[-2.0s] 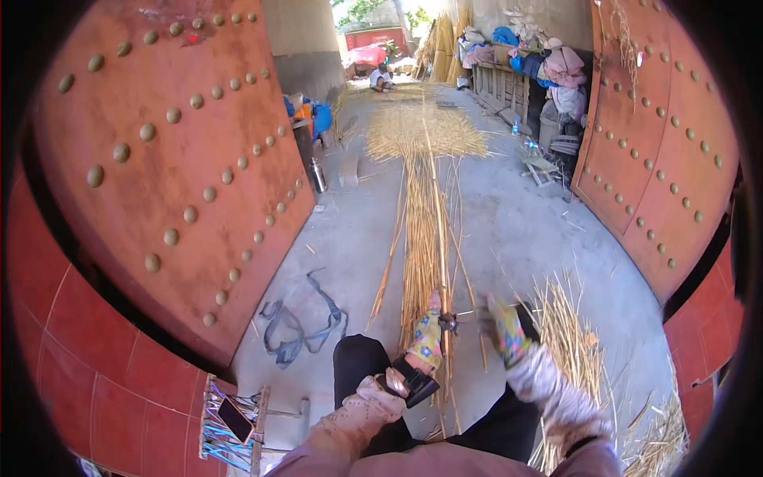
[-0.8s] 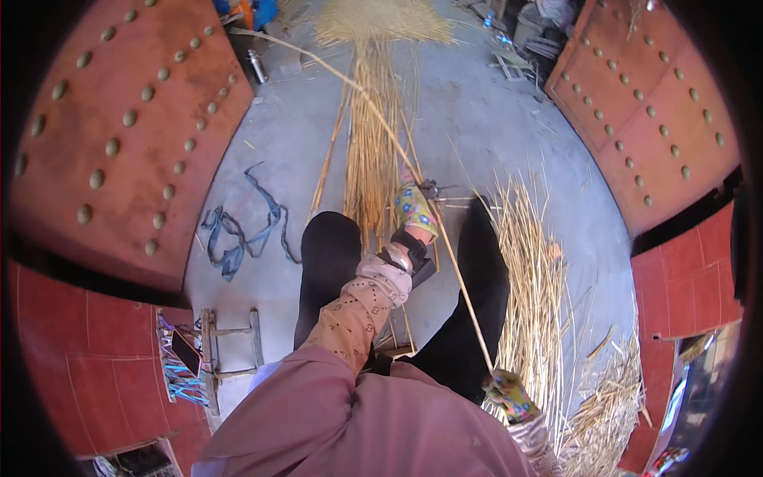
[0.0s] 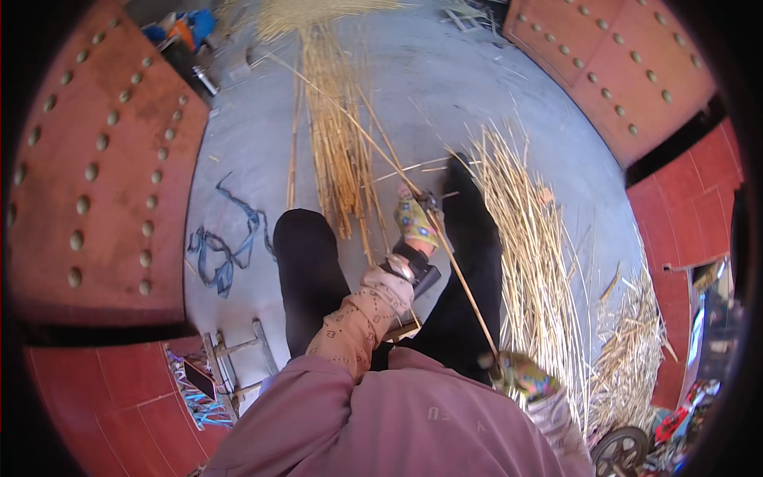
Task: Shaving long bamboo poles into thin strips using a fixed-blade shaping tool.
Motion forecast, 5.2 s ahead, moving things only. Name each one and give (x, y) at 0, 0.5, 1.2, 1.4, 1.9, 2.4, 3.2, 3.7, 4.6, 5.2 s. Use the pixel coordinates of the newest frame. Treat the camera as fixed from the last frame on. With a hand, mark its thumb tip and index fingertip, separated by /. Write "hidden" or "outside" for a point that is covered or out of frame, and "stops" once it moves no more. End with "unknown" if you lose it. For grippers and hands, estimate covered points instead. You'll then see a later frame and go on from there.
wooden hand-held splitting tool with metal pin: (427, 205) (403, 181) (411, 196) (456, 229) (432, 195) (282, 152) (303, 189) (341, 237) (331, 320) (350, 306)
long thin bamboo pole: (402, 176) (394, 175) (401, 185) (436, 193) (427, 194) hidden hidden hidden hidden hidden
long thin bamboo pole: (379, 125) (379, 125) (379, 125) (379, 125) (379, 125) (379, 125) (378, 123) (340, 124) (308, 171) (321, 134)
left hand: (400, 187)/(419, 198) (387, 168)/(409, 183) (386, 178)/(406, 190) (434, 202)/(451, 217) (405, 172)/(426, 185) (255, 140)/(283, 143) (282, 163)/(313, 181) (326, 204)/(350, 231) (300, 276)/(330, 296) (327, 269)/(357, 290)
right hand: (499, 358)/(488, 361) (495, 366)/(486, 370) (506, 379)/(499, 382) (486, 295)/(477, 294) (485, 315)/(479, 311) (529, 314)/(525, 307) (423, 236)/(429, 230) (354, 224)/(344, 216) (330, 174)/(317, 191) (335, 134)/(326, 142)

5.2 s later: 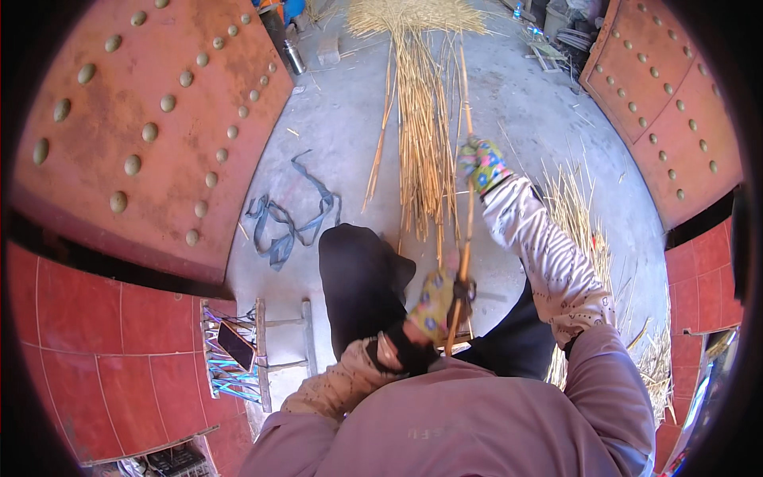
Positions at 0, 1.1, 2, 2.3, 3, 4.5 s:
wooden hand-held splitting tool with metal pin: (463, 293) (507, 170) (536, 221) (504, 185) (525, 220) (533, 195)
long thin bamboo pole: (469, 131) (492, 134) (529, 155) (515, 164) (546, 200) (549, 182)
left hand: (454, 253)/(468, 281) (479, 152)/(498, 167) (518, 192)/(532, 214) (480, 168)/(494, 182) (507, 199)/(523, 211) (551, 198)/(525, 190)
right hand: (465, 137)/(455, 141) (563, 357)/(561, 351) (549, 267)/(538, 279) (553, 387)/(547, 391) (559, 390)/(547, 398) (565, 297)/(558, 290)

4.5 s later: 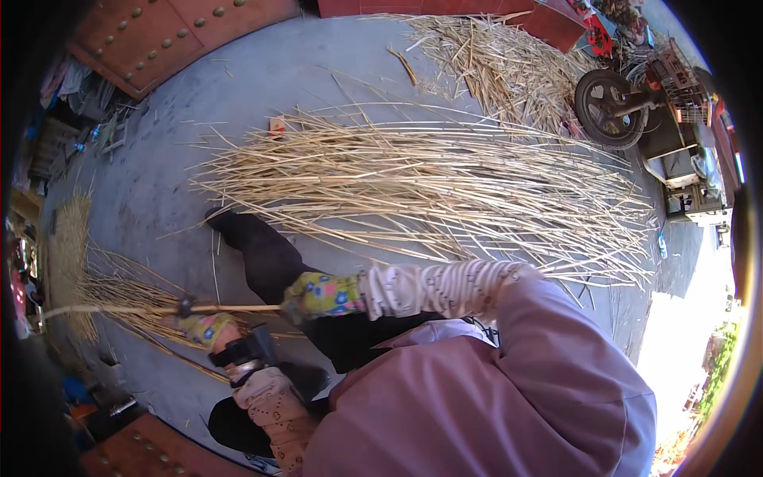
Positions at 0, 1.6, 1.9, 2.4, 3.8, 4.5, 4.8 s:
wooden hand-held splitting tool with metal pin: (187, 309) (190, 426) (196, 430) (264, 398) (202, 399) (194, 357) (194, 351)
long thin bamboo pole: hidden (139, 374) (131, 376) outside (153, 449) outside outside
left hand: (185, 295)/(187, 309) (176, 437)/(185, 420) (181, 438)/(189, 420) (232, 398)/(254, 386) (178, 411)/(192, 392) (182, 376)/(189, 359) (188, 366)/(193, 351)
right hand: (281, 300)/(272, 311) (257, 299)/(250, 295) (271, 306)/(265, 304) (241, 365)/(244, 364) (173, 354)/(167, 350) (349, 313)/(360, 316) (267, 340)/(275, 342)

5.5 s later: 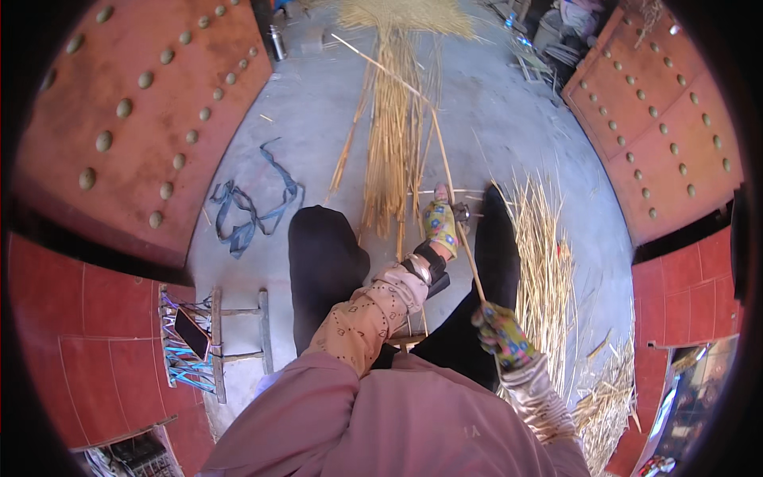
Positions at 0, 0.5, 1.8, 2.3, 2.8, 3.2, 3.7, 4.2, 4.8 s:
wooden hand-held splitting tool with metal pin: (458, 213) (484, 251) (374, 150) (371, 169) (374, 175) (399, 217) (418, 325) (405, 315) (421, 301)
long thin bamboo pole: (444, 161) (505, 206) hidden hidden hidden hidden hidden hidden hidden
long thin bamboo pole: hidden hidden hidden (425, 100) (419, 97) (430, 78) (457, 137) (510, 176) (495, 176)
left hand: (433, 188)/(447, 199) (466, 218)/(477, 233) (353, 125)/(371, 138) (354, 137)/(374, 155) (357, 145)/(376, 162) (390, 185)/(400, 206) (430, 300)/(436, 306) (405, 271)/(419, 300) (428, 253)/(433, 289)
right hand: (485, 312)/(480, 323) (497, 302)/(482, 310) (555, 319)/(567, 308) (415, 217)/(414, 207) (414, 210)/(410, 204) (418, 234)/(409, 225) (433, 183)/(424, 183) (543, 121)/(520, 114) (477, 170)/(467, 176)

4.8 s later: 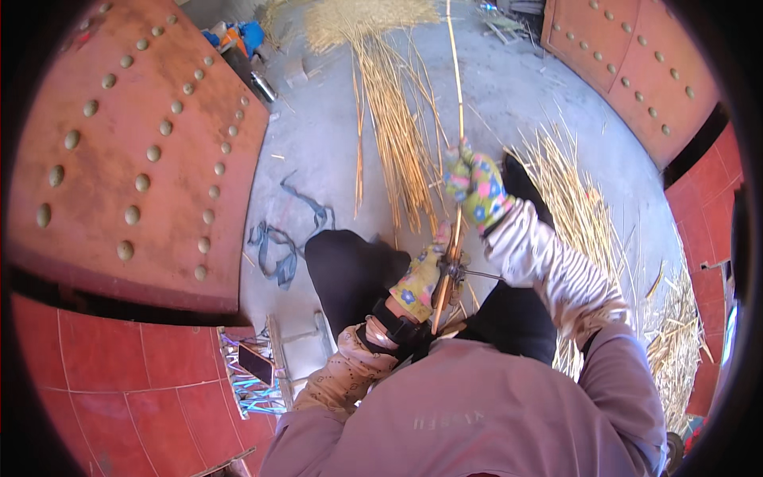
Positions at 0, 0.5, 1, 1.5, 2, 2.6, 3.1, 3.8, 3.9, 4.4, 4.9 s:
wooden hand-held splitting tool with metal pin: (451, 272) (444, 228) (461, 186) (454, 184) (434, 183) (463, 192) (442, 166) (394, 167) (389, 166) (414, 185) (462, 278)
long thin bamboo pole: (461, 131) (423, 91) (393, 133) (392, 161) (390, 166) (493, 168) (514, 136) hidden hidden hidden hidden
long thin bamboo pole: hidden hidden hidden hidden (442, 132) (442, 132) (442, 132) (442, 132) (441, 129) (433, 123) (464, 180)
left hand: (444, 226)/(460, 259) (426, 185)/(445, 213) (434, 166)/(448, 176) (425, 169)/(447, 177) (411, 172)/(429, 177) (442, 183)/(462, 190) (409, 145)/(432, 147) (368, 151)/(395, 158) (363, 149)/(392, 162) (392, 162)/(415, 178) (443, 238)/(464, 257)
right hand: (468, 139)/(461, 146) (443, 142)/(429, 149) (484, 233)/(479, 243) (536, 280)/(525, 292) (553, 336)/(547, 344) (566, 361)/(564, 367) (558, 310)/(553, 311) (492, 182)/(490, 176) (467, 194)/(468, 184) (447, 180)/(443, 183) (446, 171)/(437, 175)

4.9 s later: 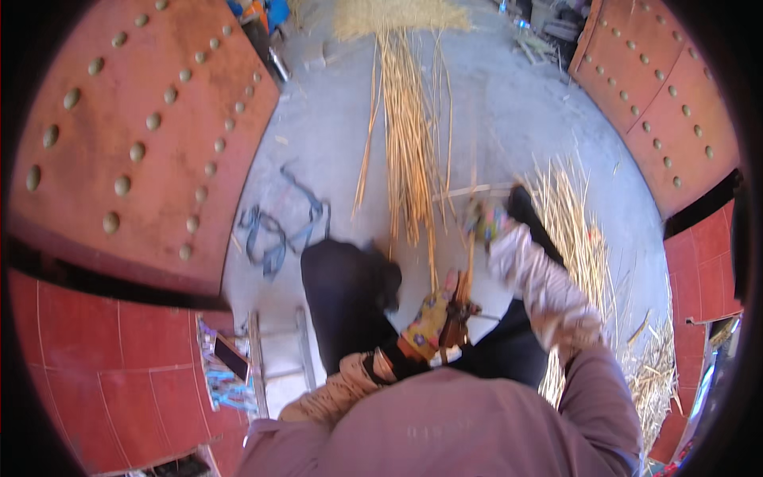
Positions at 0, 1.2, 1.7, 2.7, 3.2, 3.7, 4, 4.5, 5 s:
wooden hand-held splitting tool with metal pin: (458, 312) (450, 240) (464, 178) (431, 187) (404, 183) (448, 214) (388, 170) (412, 183) (394, 196)
long thin bamboo pole: (473, 203) (451, 122) (429, 111) (407, 165) (422, 209) (461, 242) (479, 264) hidden hidden
left hand: (446, 269)/(463, 289) (437, 205)/(450, 218) (434, 151)/(456, 164) (405, 179)/(424, 188) (387, 183)/(405, 186) (430, 191)/(449, 203) (354, 155)/(378, 158) (391, 157)/(411, 174) (373, 172)/(402, 187)
right hand: (460, 195)/(449, 196) (465, 138)/(440, 138) (504, 272)/(499, 286) (543, 371)/(525, 384) (537, 382)/(530, 386) (517, 326)/(507, 333) (564, 379)/(560, 380) (566, 241)/(562, 233) (459, 243)/(462, 233)

